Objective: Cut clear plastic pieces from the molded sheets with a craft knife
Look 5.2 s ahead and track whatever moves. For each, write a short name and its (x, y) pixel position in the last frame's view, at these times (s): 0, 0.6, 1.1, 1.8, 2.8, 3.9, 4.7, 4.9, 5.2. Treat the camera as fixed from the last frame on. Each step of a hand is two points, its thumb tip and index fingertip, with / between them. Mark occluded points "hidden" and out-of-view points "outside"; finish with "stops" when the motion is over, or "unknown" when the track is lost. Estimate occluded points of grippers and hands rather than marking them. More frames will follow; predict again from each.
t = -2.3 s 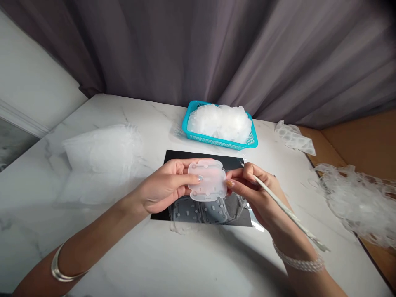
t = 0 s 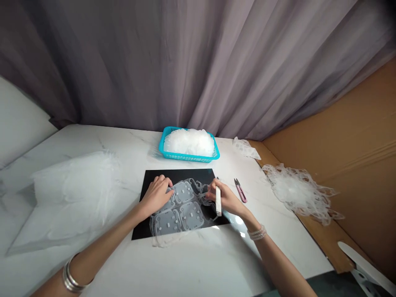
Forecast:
white-handled craft knife: (218, 199) (239, 176) (200, 188) (197, 206) (209, 170) (215, 196) (209, 183) (233, 196) (235, 207)
clear molded plastic sheet: (183, 208) (186, 198) (183, 197) (181, 192) (187, 192) (184, 200) stops
clear plastic piece: (183, 192) (183, 192) (183, 192) (183, 192) (187, 174) (181, 198) (180, 191) (177, 186) (177, 187)
left hand: (172, 189)/(172, 187) (173, 187)/(175, 184) (178, 205)/(181, 194) (175, 208)/(179, 195) (171, 207)/(180, 194) (187, 193)/(189, 195) (188, 185)/(190, 186) (184, 178)/(187, 177) (184, 179)/(186, 178)
right hand: (208, 192)/(215, 191) (221, 166)/(215, 169) (183, 189)/(178, 190) (183, 197)/(176, 195) (202, 172)/(200, 171) (192, 189)/(204, 187) (196, 173)/(207, 178) (195, 176)/(213, 182) (190, 185)/(215, 191)

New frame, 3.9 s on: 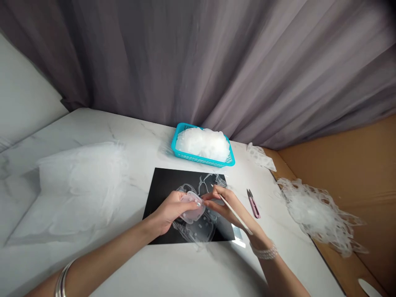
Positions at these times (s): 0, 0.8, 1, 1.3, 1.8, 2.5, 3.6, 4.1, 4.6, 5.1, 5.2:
white-handled craft knife: (234, 212) (227, 195) (266, 224) (273, 242) (276, 245) (270, 230) (265, 224) (263, 224) (249, 225) (209, 132) (212, 138)
clear plastic piece: (193, 207) (195, 201) (194, 197) (196, 200) (200, 202) (201, 207) (210, 182) (208, 182) (208, 179) (199, 137) hidden
left hand: (202, 203)/(202, 204) (207, 197)/(207, 197) (205, 190)/(206, 187) (207, 193)/(209, 191) (208, 195)/(209, 191) (200, 203)/(204, 208) (172, 169)/(197, 169) (173, 171)/(195, 171) (175, 172)/(196, 173) (162, 154)/(172, 152) (160, 154)/(172, 153)
right hand: (207, 199)/(221, 199) (213, 181)/(224, 189) (217, 189)/(237, 199) (213, 200)/(241, 212) (218, 202)/(246, 219) (216, 200)/(244, 206) (231, 197)/(256, 216) (231, 197)/(251, 218) (227, 198)/(242, 219) (205, 127)/(210, 132) (211, 129)/(216, 135)

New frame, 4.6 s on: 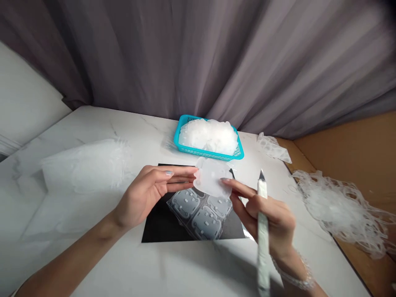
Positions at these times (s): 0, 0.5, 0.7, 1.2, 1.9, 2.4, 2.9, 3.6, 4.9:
white-handled craft knife: (262, 231) (214, 124) (218, 130) (263, 204) (259, 186) (258, 183) (265, 222) (243, 225) (232, 268)
clear molded plastic sheet: (201, 206) (201, 206) (201, 206) (204, 201) (202, 200) (202, 200) (199, 198) stops
clear plastic piece: (213, 177) (202, 129) hidden hidden hidden hidden hidden hidden hidden
left hand: (173, 171)/(197, 171) (160, 151)/(172, 147) (158, 150)/(172, 149) (212, 241)/(218, 222) (205, 245)/(208, 225) (205, 241)/(211, 220) (203, 239)/(210, 217) (199, 240)/(211, 222) (202, 240)/(205, 218)
right hand: (235, 198)/(253, 224) (209, 118)/(215, 124) (216, 120)/(221, 126) (244, 189)/(229, 185) (244, 176)/(253, 181) (241, 174)/(249, 179) (240, 202)/(230, 192) (214, 216)/(209, 217) (212, 229)/(204, 219)

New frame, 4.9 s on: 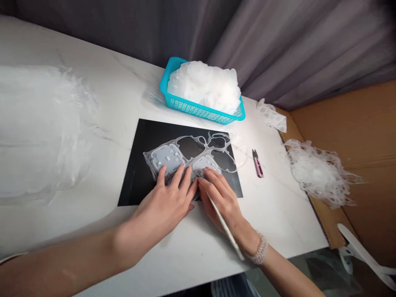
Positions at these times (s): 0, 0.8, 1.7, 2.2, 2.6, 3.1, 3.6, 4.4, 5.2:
white-handled craft knife: (224, 224) (335, 176) (295, 168) (327, 174) (358, 178) (271, 90) (241, 172) (273, 158) (224, 176)
clear molded plastic sheet: (191, 160) (188, 167) (180, 156) (188, 166) (185, 164) (186, 161) (190, 170) (192, 167) (196, 127)
clear plastic piece: (206, 167) (276, 160) (236, 172) (261, 175) (288, 168) (241, 80) hidden hidden hidden
left hand: (192, 201)/(195, 180) (188, 199)/(199, 179) (195, 176)/(198, 182) (193, 171)/(206, 166) (244, 186)/(240, 191) (230, 183)/(230, 184) (173, 135)/(172, 137) (180, 147)/(177, 148) (155, 87)/(154, 95)
right hand: (204, 189)/(196, 180) (296, 161)/(293, 158) (279, 156)/(262, 151) (311, 162)/(293, 154) (338, 164)/(332, 153) (265, 68)/(255, 64) (228, 157)/(241, 161) (267, 153)/(273, 149) (225, 148)/(226, 154)

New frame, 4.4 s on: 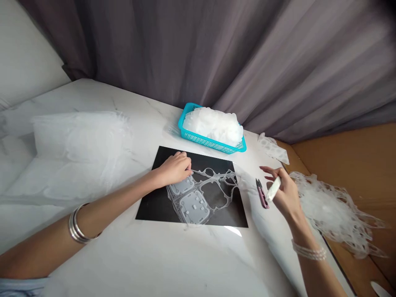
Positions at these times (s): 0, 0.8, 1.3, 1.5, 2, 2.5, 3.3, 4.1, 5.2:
white-handled craft knife: (274, 188) (227, 199) (241, 187) (245, 202) (256, 189) (247, 198) (245, 227) (248, 212) (265, 222)
clear molded plastic sheet: (199, 190) (205, 157) (190, 177) (188, 183) (189, 178) (188, 179) (190, 179) (187, 178) (202, 174)
clear plastic piece: (194, 206) (194, 206) (194, 206) (194, 206) (194, 206) (194, 206) (194, 206) (227, 177) (221, 199)
left hand: (191, 171)/(188, 172) (179, 129)/(179, 135) (187, 197)/(176, 185) (188, 235)/(184, 215) (216, 211)/(217, 193) (215, 215)/(215, 195) (215, 214)/(213, 196) (211, 215)/(212, 194) (226, 200)/(228, 208)
right hand: (268, 183)/(274, 180) (228, 175)/(229, 180) (228, 171)/(236, 181) (235, 188)/(238, 193) (232, 185)/(222, 186) (223, 192)/(216, 192) (221, 204)/(214, 195) (227, 188)/(216, 182) (229, 196)/(248, 202)

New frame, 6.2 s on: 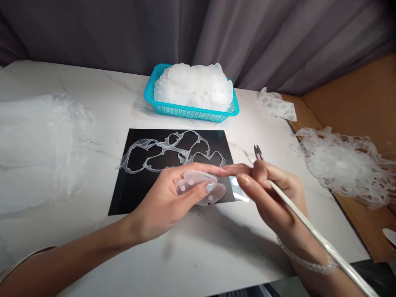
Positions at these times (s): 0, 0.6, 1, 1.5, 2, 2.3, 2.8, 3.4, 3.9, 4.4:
white-handled craft knife: (312, 229) (310, 229) (288, 220) (295, 218) (298, 216) (292, 212) (298, 215) (277, 206) (266, 104) hidden
clear molded plastic sheet: (173, 153) (173, 153) (173, 153) (173, 153) (173, 153) (173, 153) (173, 153) (173, 153) (176, 170) (182, 166)
clear plastic piece: (201, 188) (200, 190) (224, 156) (199, 182) (205, 180) (208, 197) (215, 179) (203, 183) (220, 93) hidden
left hand: (214, 182)/(224, 173) (210, 176)/(221, 172) (187, 153)/(203, 164) (200, 176)/(215, 164) (203, 175)/(218, 165) (207, 186)/(224, 184) (194, 167)/(206, 171) (200, 175)/(213, 172) (176, 146)/(183, 133) (189, 145)/(189, 129)
right hand: (234, 173)/(267, 195) (228, 184)/(262, 194) (235, 180)/(269, 203) (224, 178)/(254, 190) (228, 175)/(259, 187) (223, 176)/(251, 184) (229, 171)/(257, 185) (226, 169)/(248, 180) (228, 82)/(254, 93) unknown

